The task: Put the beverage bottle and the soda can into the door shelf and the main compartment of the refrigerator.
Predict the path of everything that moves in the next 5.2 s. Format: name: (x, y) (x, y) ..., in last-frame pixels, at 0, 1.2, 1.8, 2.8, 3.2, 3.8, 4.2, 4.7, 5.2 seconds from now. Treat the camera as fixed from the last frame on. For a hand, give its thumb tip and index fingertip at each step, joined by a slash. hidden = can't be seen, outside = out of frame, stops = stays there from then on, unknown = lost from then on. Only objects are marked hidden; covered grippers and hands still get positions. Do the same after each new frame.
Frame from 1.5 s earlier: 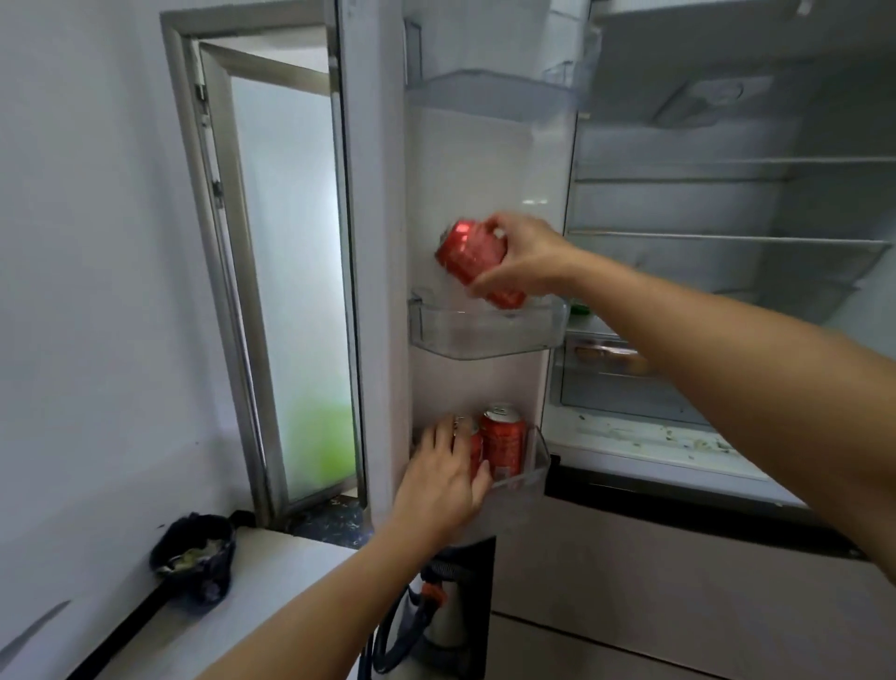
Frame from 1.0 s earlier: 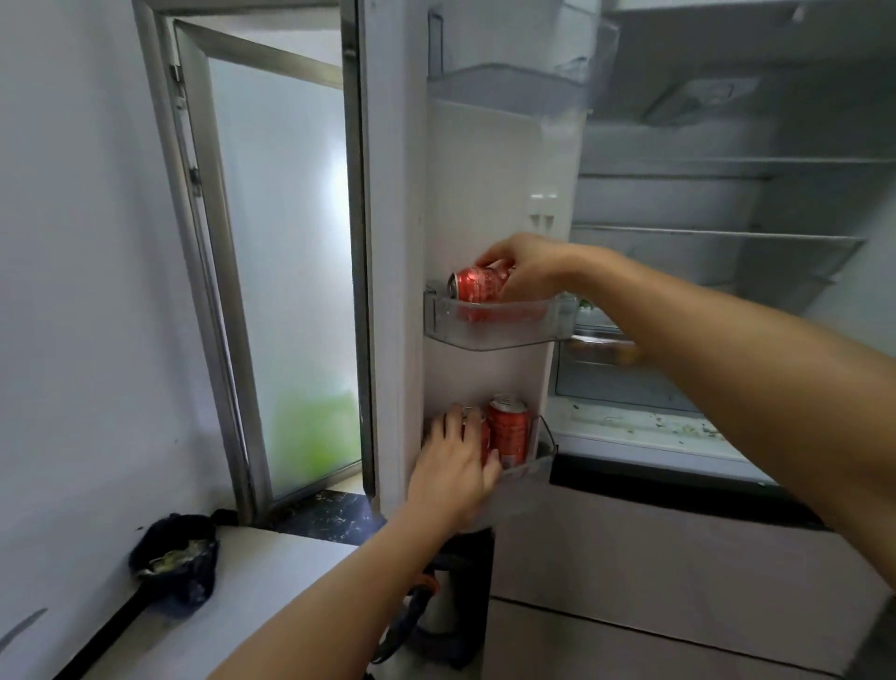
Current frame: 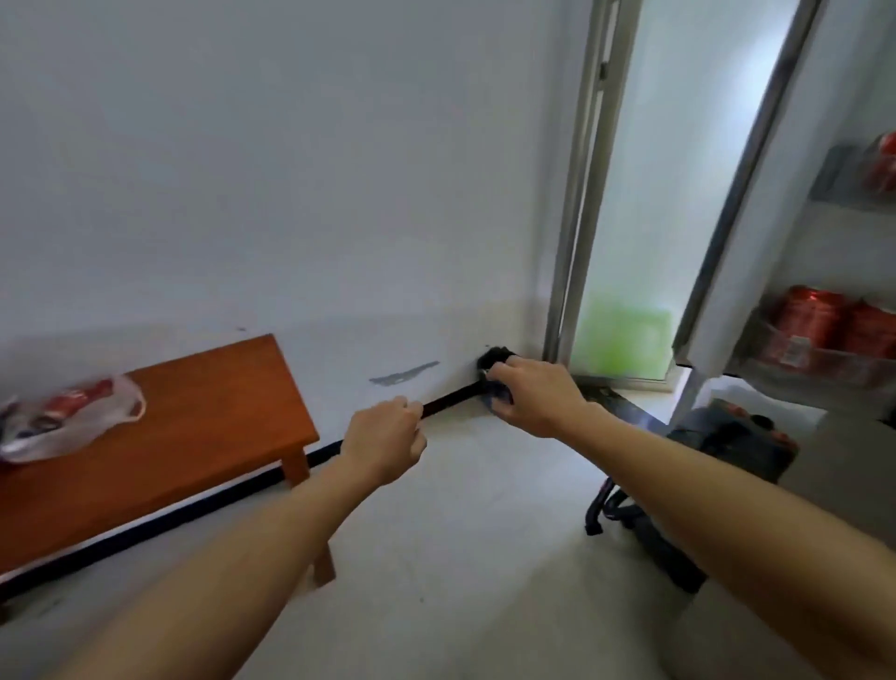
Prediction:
red cola can: (70, 402) (70, 402) (70, 402) (39, 438) (92, 426) (94, 427) (64, 409) (47, 386) (171, 416)
blue Pepsi can: hidden outside outside outside (22, 441) (5, 454) outside outside (91, 408)
clear plastic bag with red print: (73, 418) (73, 418) (39, 422) (65, 429) (44, 427) stops
left hand: (429, 424)/(419, 421) outside outside (8, 447)/outside (20, 449)/(6, 433) (17, 458)/outside outside outside (71, 428)/(98, 386)
right hand: (495, 394)/(493, 370) (26, 407)/(22, 395) (38, 393)/(26, 384) (30, 428)/(16, 421) (78, 423)/(67, 406) (77, 428)/(77, 406) (43, 413)/(48, 386) (4, 396)/(23, 362) (125, 438)/(152, 390)

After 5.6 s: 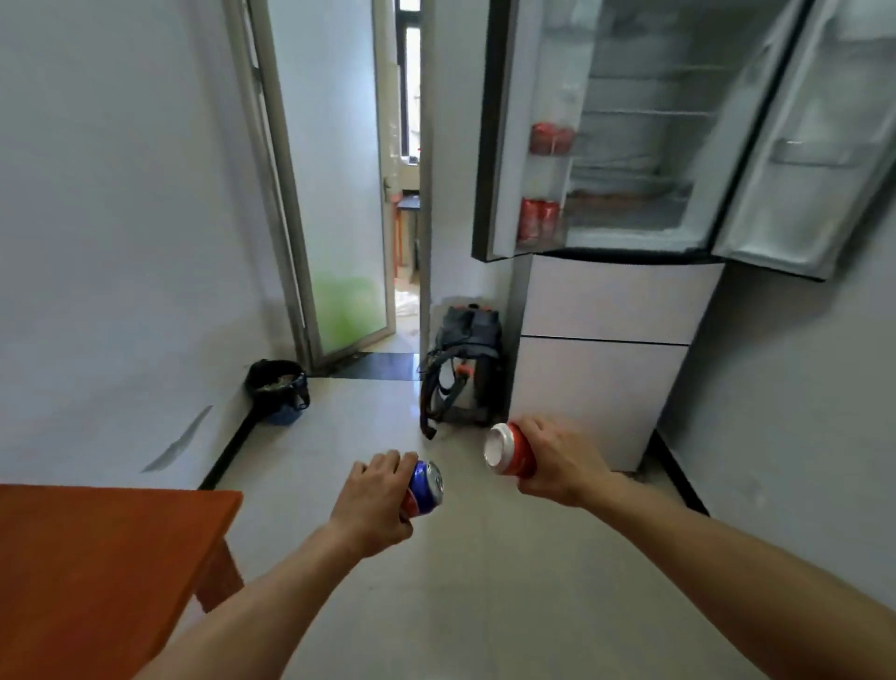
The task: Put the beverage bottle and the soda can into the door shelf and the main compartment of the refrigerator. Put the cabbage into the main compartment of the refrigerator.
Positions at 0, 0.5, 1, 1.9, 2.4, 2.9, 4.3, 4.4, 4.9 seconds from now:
red cola can: (511, 450) (729, 399) (790, 286) (877, 112) (868, 133) (869, 130) hidden hidden hidden
blue Pepsi can: (421, 488) (635, 398) (715, 287) (825, 109) (831, 131) (827, 129) hidden hidden hidden
left hand: (404, 522)/(413, 464) (617, 424)/(629, 382) (700, 303)/(718, 271) (847, 100)/(827, 87) (849, 123)/(843, 96) (829, 120)/(829, 106) (432, 379)/(430, 388) (411, 403)/(411, 412) (198, 599)/(188, 621)
right hand: (521, 484)/(512, 426) (724, 429)/(732, 385) (779, 310)/(797, 272) (860, 117)/outside (858, 137)/outside (874, 110)/(889, 87) (453, 340)/(430, 329) (430, 355)/(405, 345) (210, 502)/(160, 511)

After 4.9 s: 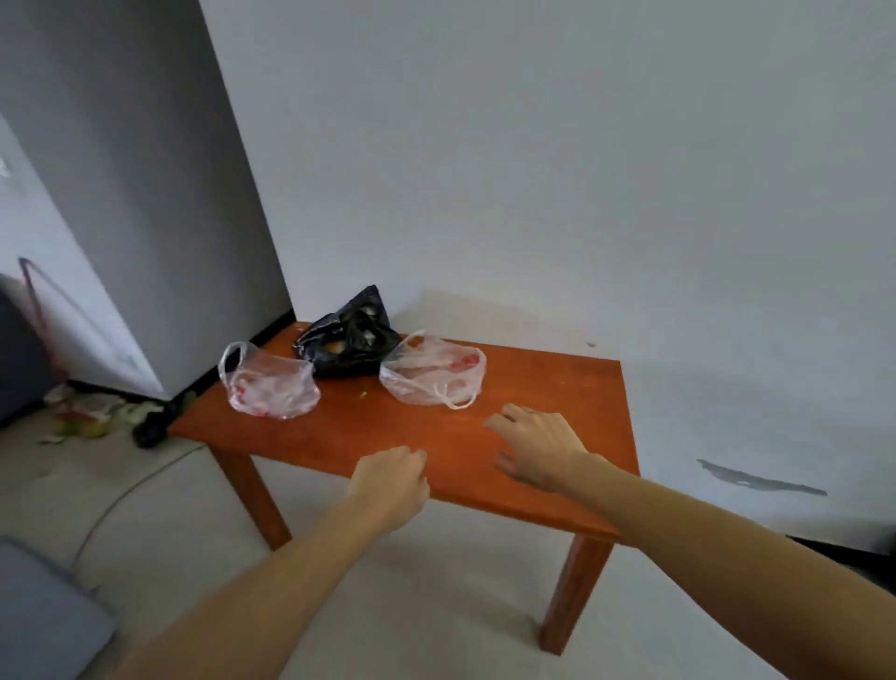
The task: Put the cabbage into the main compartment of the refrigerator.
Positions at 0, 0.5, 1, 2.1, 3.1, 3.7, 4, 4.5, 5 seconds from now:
pale green cabbage: hidden hidden (355, 320) (355, 320) (355, 320) (355, 320) (355, 320) (352, 315) (343, 304)
black plastic bag: (347, 336) (347, 336) (347, 336) (339, 337) (334, 337) (329, 327) (335, 332) (341, 345) (338, 346)
left hand: (428, 471)/(420, 472) (306, 425)/(303, 432) (277, 352)/(277, 355) (302, 310)/(309, 310) (313, 333)/(332, 323) (311, 330)/(323, 332) (325, 329)/(336, 321) stops

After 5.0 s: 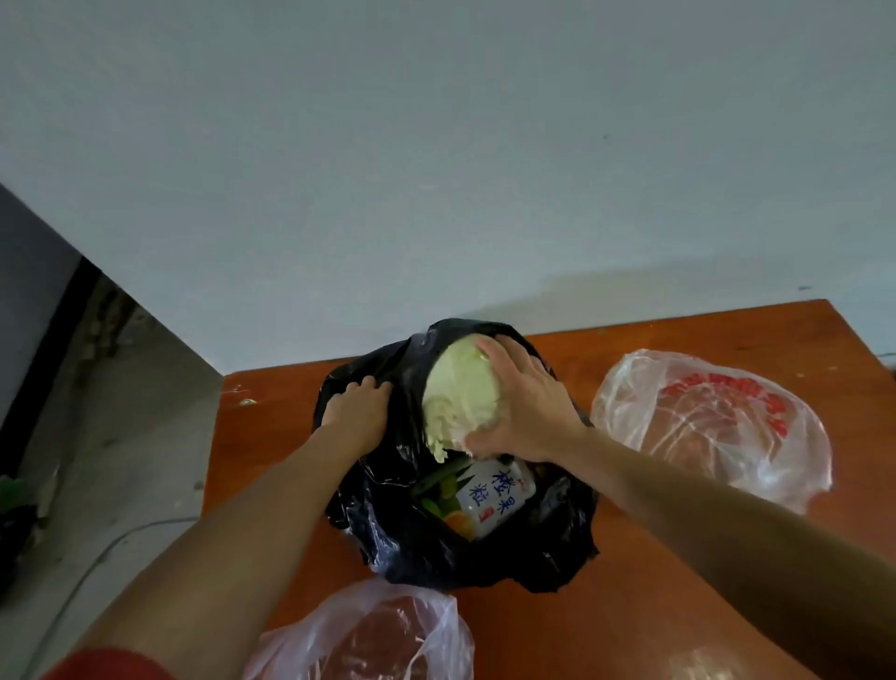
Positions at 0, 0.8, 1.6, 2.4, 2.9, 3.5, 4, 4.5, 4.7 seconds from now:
pale green cabbage: (463, 394) (499, 452) (527, 473) (665, 581) outside hidden hidden hidden hidden
black plastic bag: (455, 470) (469, 501) (444, 494) (444, 494) (444, 494) hidden hidden hidden hidden
left hand: (371, 416)/(386, 381) (431, 413)/(459, 401) (527, 393)/(531, 385) (656, 505)/(637, 436) unknown
right hand: (464, 439)/(477, 336) (470, 458)/(547, 373) (529, 488)/(586, 405) (735, 557)/(716, 466) unknown

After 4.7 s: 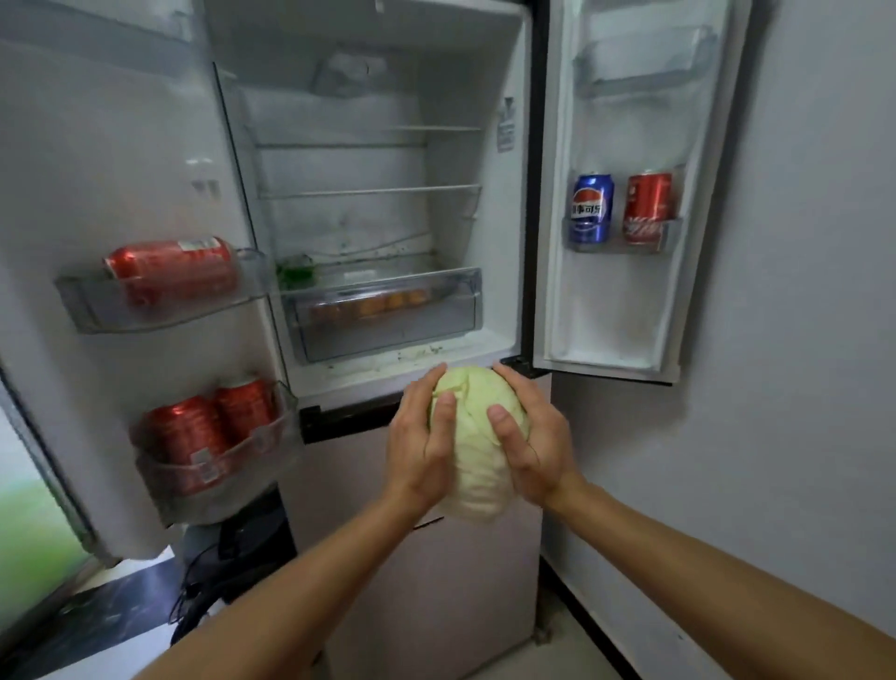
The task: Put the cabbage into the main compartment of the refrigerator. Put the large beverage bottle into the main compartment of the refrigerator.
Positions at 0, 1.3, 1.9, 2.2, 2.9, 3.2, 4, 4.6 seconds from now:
pale green cabbage: (476, 440) (407, 223) (413, 223) (414, 222) (410, 222) (415, 222) (438, 220) hidden
left hand: (448, 385)/(446, 360) (396, 199)/(398, 205) (403, 205)/(398, 213) (404, 212)/(400, 212) (373, 255)/(371, 251) (373, 258)/(371, 255) (356, 374)/(351, 378) outside
right hand: (493, 395)/(492, 356) (412, 196)/(411, 205) (423, 202)/(423, 210) (422, 211)/(427, 210) (408, 249)/(428, 213) (413, 248)/(433, 217) (364, 340)/(354, 333) (333, 658)/(306, 657)

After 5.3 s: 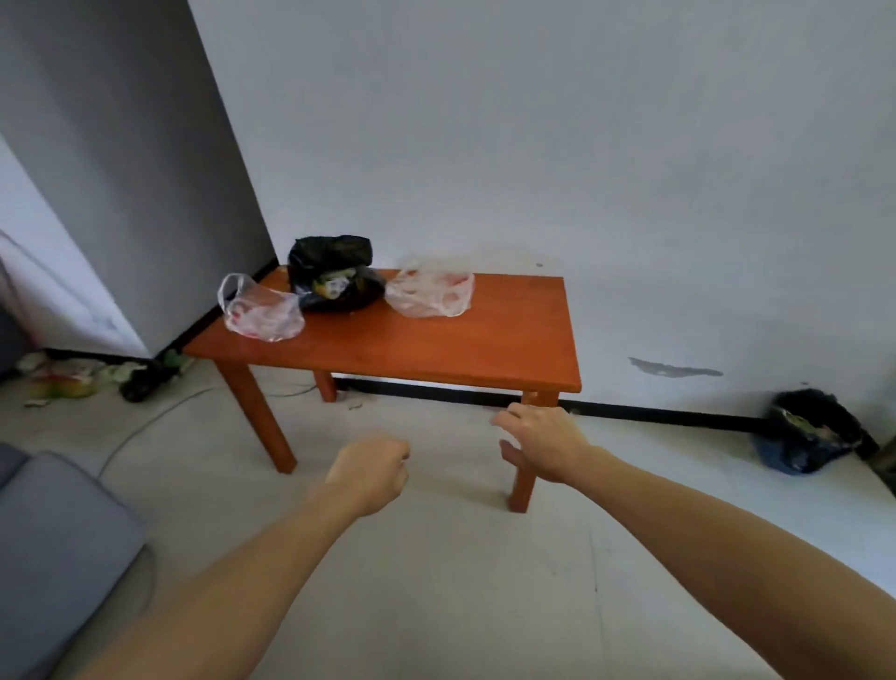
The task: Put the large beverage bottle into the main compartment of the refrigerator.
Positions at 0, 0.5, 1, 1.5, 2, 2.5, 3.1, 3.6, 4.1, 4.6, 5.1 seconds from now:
large orange juice bottle: (333, 285) (333, 285) (333, 285) (333, 285) (333, 285) (333, 285) (324, 278) (308, 240) (313, 259) (321, 269) (308, 279)
left hand: (405, 458)/(406, 459) (343, 346)/(344, 350) (262, 304)/(266, 308) (300, 254)/(310, 243) (322, 270)/(332, 265) (327, 279)/(336, 279) (308, 294)/(308, 302) (312, 236)/(318, 243) (312, 224)/(311, 243) (307, 222)/(316, 237) (286, 240)/(287, 248)
right hand: (497, 439)/(490, 418) (408, 316)/(402, 306) (317, 286)/(314, 278) (347, 263)/(344, 255) (382, 276)/(382, 267) (387, 271)/(386, 276) (360, 250)/(360, 255) (328, 212)/(321, 222) (336, 238)/(327, 245) (345, 264)/(342, 278) (337, 275)/(338, 291)

